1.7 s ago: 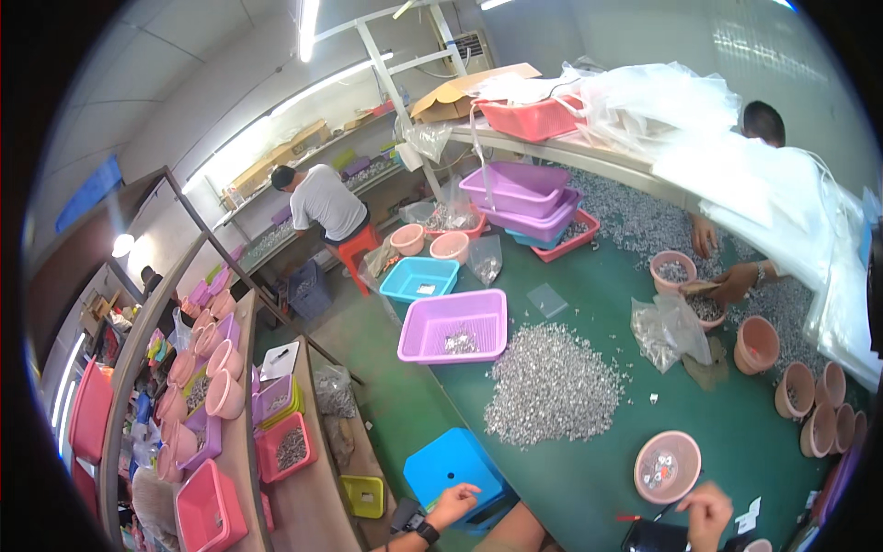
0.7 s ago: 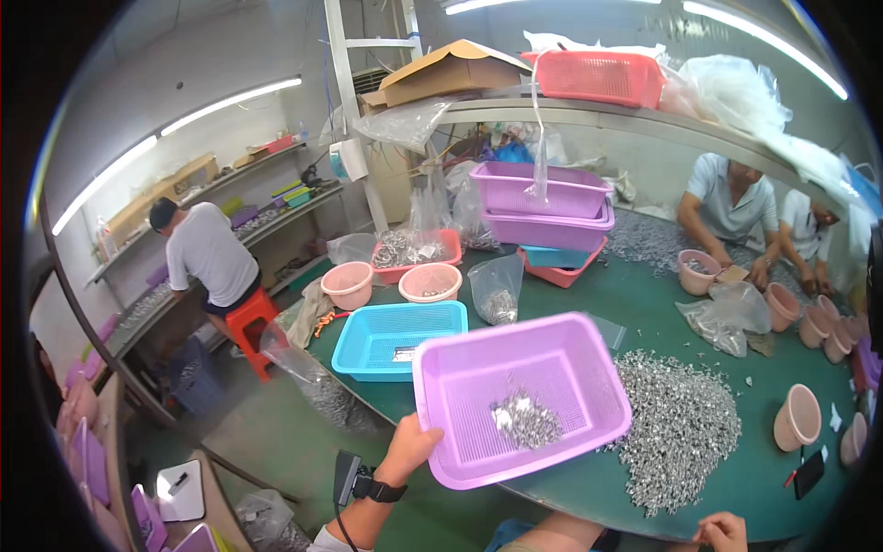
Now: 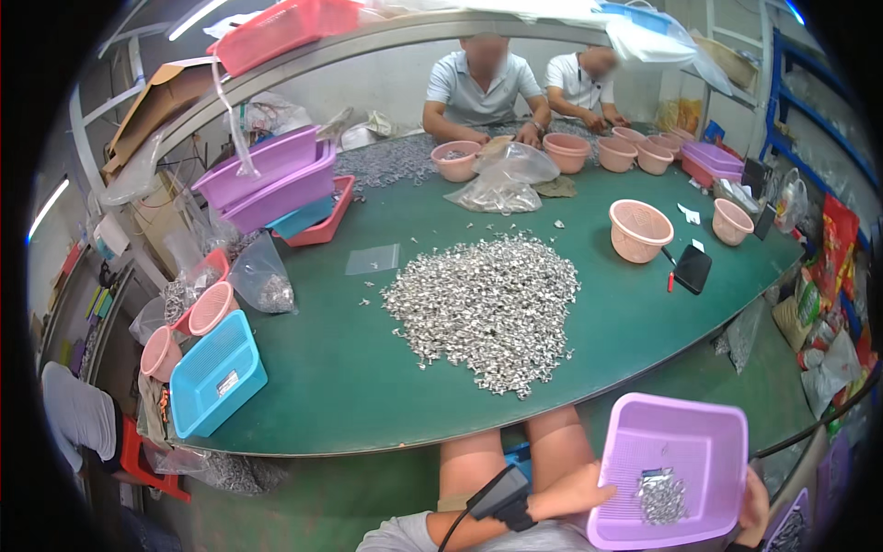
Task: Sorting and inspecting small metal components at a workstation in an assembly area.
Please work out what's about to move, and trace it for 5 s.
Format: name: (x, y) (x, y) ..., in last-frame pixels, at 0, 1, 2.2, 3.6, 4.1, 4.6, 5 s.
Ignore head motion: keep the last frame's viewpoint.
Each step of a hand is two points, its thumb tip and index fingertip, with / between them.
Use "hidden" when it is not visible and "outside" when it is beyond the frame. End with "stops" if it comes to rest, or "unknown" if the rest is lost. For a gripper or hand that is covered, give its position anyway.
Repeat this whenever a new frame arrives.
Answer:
purple rectangular plastic basket: (671, 472) (509, 449) (527, 446) stops
left hand: (608, 484)/(612, 470) (425, 468)/(416, 471) unknown
right hand: (748, 470)/(736, 457) (590, 404)/(591, 398) unknown

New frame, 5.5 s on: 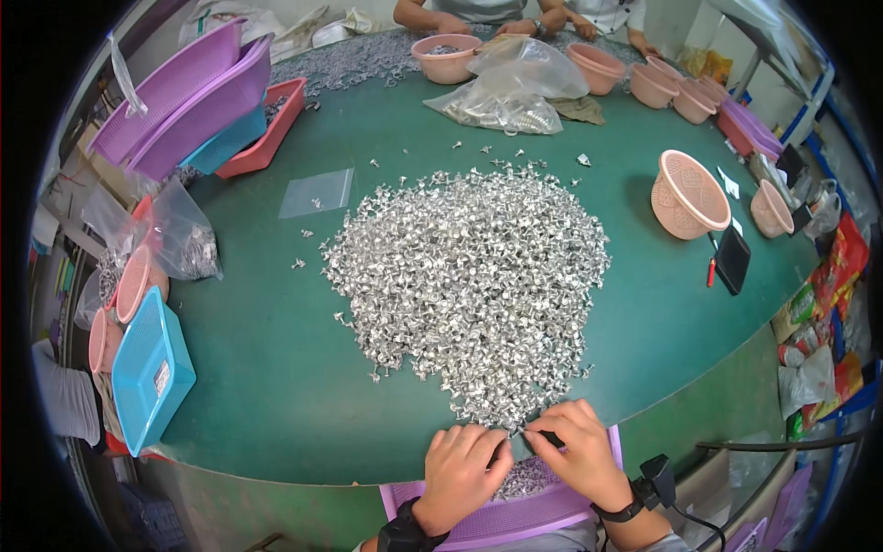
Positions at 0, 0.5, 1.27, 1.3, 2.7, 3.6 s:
handful of small silver metal parts: hidden hidden (535, 464) (536, 464) (446, 467) (493, 484)
left hand: (503, 444)/(500, 436) (515, 455)/(512, 441) (528, 476)/(522, 462) (528, 476)/(522, 462) (478, 468)/(471, 450) (527, 472)/(518, 463)
right hand: (532, 437)/(535, 427) (540, 445)/(543, 434) (546, 472)/(540, 452) (546, 471)/(540, 451) (517, 439)/(516, 425) (541, 459)/(533, 449)

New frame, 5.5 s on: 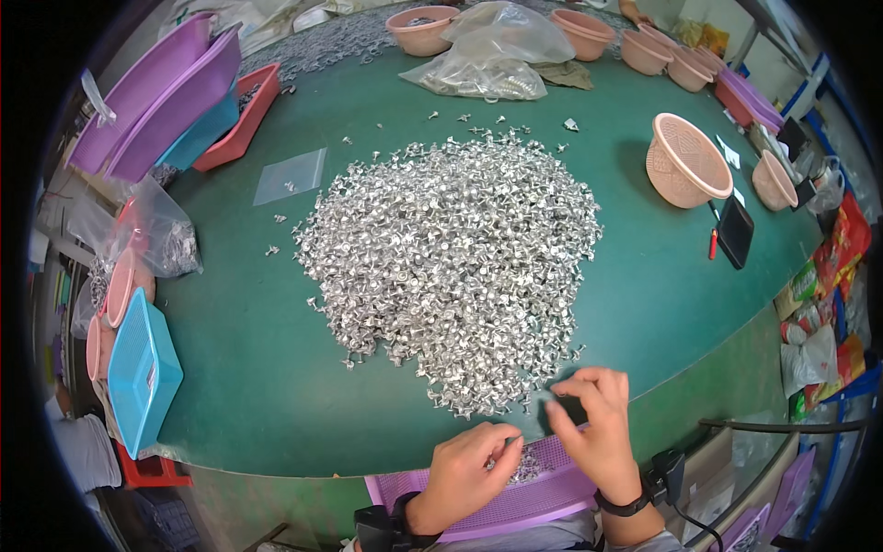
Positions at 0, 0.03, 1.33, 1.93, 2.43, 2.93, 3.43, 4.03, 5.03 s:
handful of small silver metal parts: (491, 462) (491, 462) (486, 452) hidden hidden (494, 454) (503, 454) (514, 455) (511, 451)
left hand: (517, 441)/(515, 433) (517, 441)/(514, 433) (512, 447)/(514, 437) (527, 427)/(523, 415) (532, 430)/(527, 415) (515, 440)/(508, 434) (528, 428)/(516, 417) (530, 439)/(528, 433) (538, 440)/(541, 435)
right hand: (551, 410)/(557, 392) (553, 408)/(561, 389) (555, 407)/(554, 392) (546, 420)/(551, 404) (548, 425)/(548, 409) (549, 414)/(553, 405) (573, 403)/(579, 391) (562, 386)/(571, 372) (552, 449)/(557, 429)

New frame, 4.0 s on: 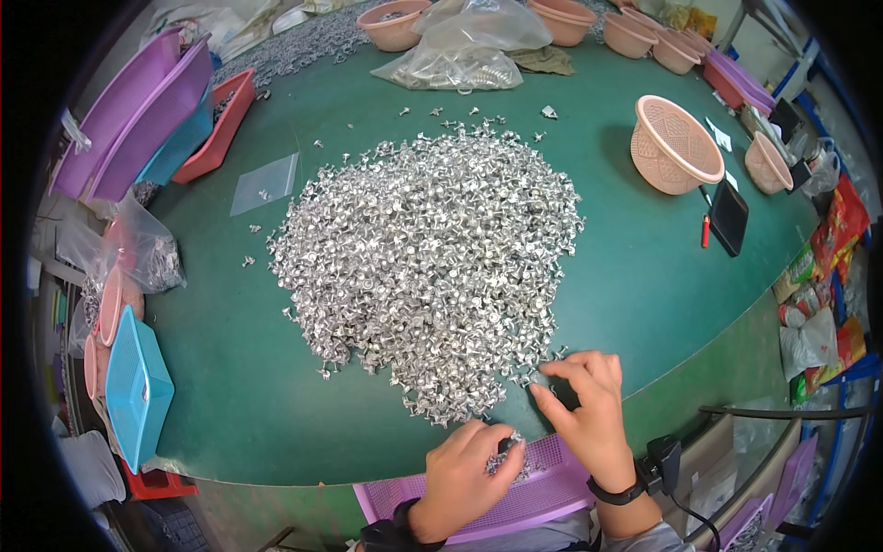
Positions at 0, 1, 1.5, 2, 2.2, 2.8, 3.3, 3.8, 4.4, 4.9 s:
small metal hook: hidden (550, 395) (550, 395) (550, 395) (550, 395) (550, 395) (582, 367) hidden hidden hidden
small silver metal part: hidden (533, 444) (717, 155) hidden hidden hidden hidden hidden hidden hidden
left hand: (513, 444)/(509, 438) (519, 447)/(522, 440) (509, 441)/(507, 430) (520, 441)/(519, 433) (517, 442)/(515, 436) (518, 442)/(517, 434) (524, 446)/(521, 438) (533, 454)/(532, 444) (529, 447)/(525, 441) (484, 425)/(474, 415)
right hand: (544, 389)/(552, 374) (533, 457)/(537, 436) (719, 195)/(712, 187) (552, 395)/(560, 372) (572, 399)/(574, 386) (555, 408)/(562, 387) (594, 361)/(583, 358) (378, 18)/(378, 22) (554, 392)/(550, 373) (543, 431)/(548, 411)

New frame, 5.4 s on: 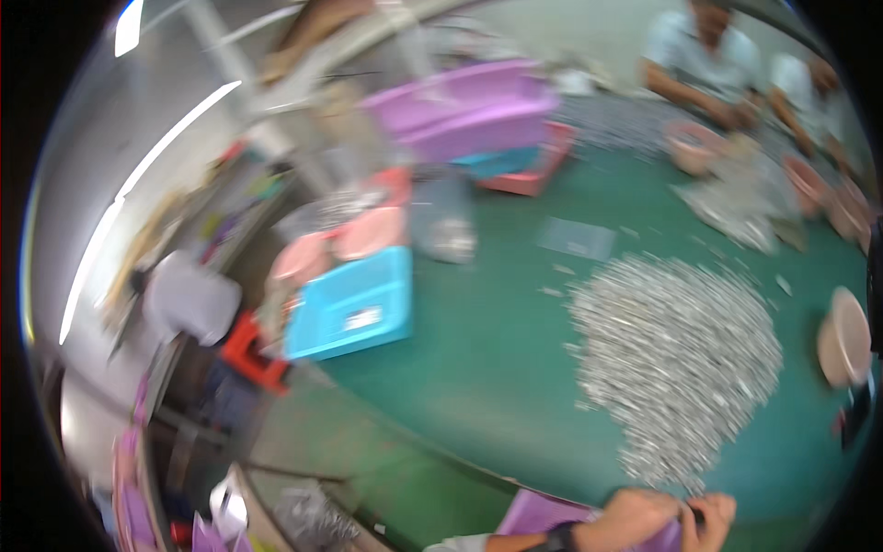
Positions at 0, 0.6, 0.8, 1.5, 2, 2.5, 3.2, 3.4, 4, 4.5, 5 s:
blue rectangular plastic basket: (349, 305) (349, 305) (349, 305) (444, 337) (337, 314) stops
handful of small silver metal parts: hidden hidden hidden hidden hidden hidden (615, 524) (614, 524) (609, 517) (622, 506) (625, 511)
left hand: (667, 513)/(669, 508) (635, 483)/(637, 471) (375, 364)/(350, 342) (432, 392)/(433, 375) (463, 417)/(463, 425) (641, 535)/(617, 537) (641, 529)/(647, 515) (639, 527)/(647, 514) (628, 529)/(642, 510) (634, 515)/(634, 517) (649, 523)/(657, 504)
right hand: (689, 508)/(693, 502) (699, 494)/(703, 483) (702, 502)/(706, 491) (710, 508)/(708, 501) (704, 503)/(707, 498) (666, 511)/(674, 501) (652, 527)/(663, 515) (652, 528)/(663, 516) (667, 516)/(678, 504) (681, 498)/(690, 488) (665, 524)/(671, 508)

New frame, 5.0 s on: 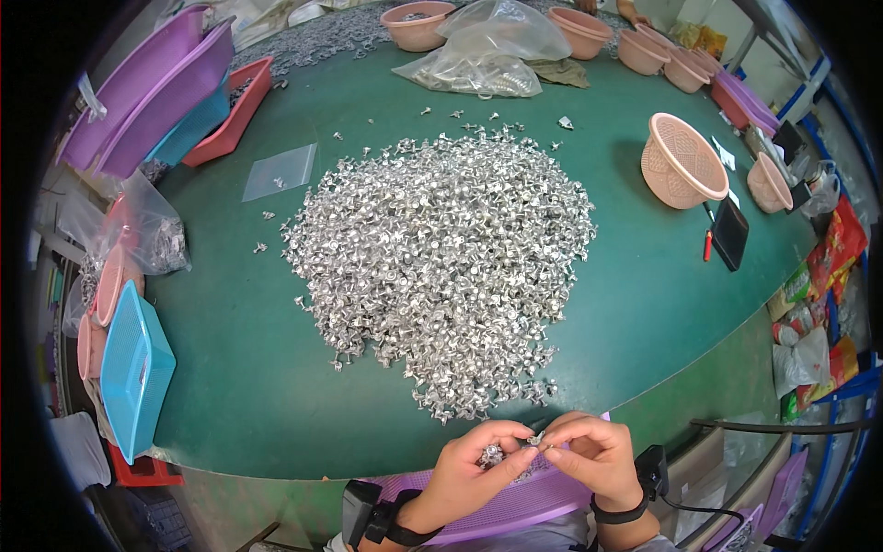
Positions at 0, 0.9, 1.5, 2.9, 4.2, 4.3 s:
left hand: (530, 458)/(527, 433) (528, 463)/(528, 431) (510, 462)/(513, 453) (531, 470)/(526, 452) stops
right hand: (551, 454)/(547, 436) (543, 461)/(547, 441) (557, 401)/(565, 387) (549, 463)/(550, 445) (546, 456)/(554, 445) unknown

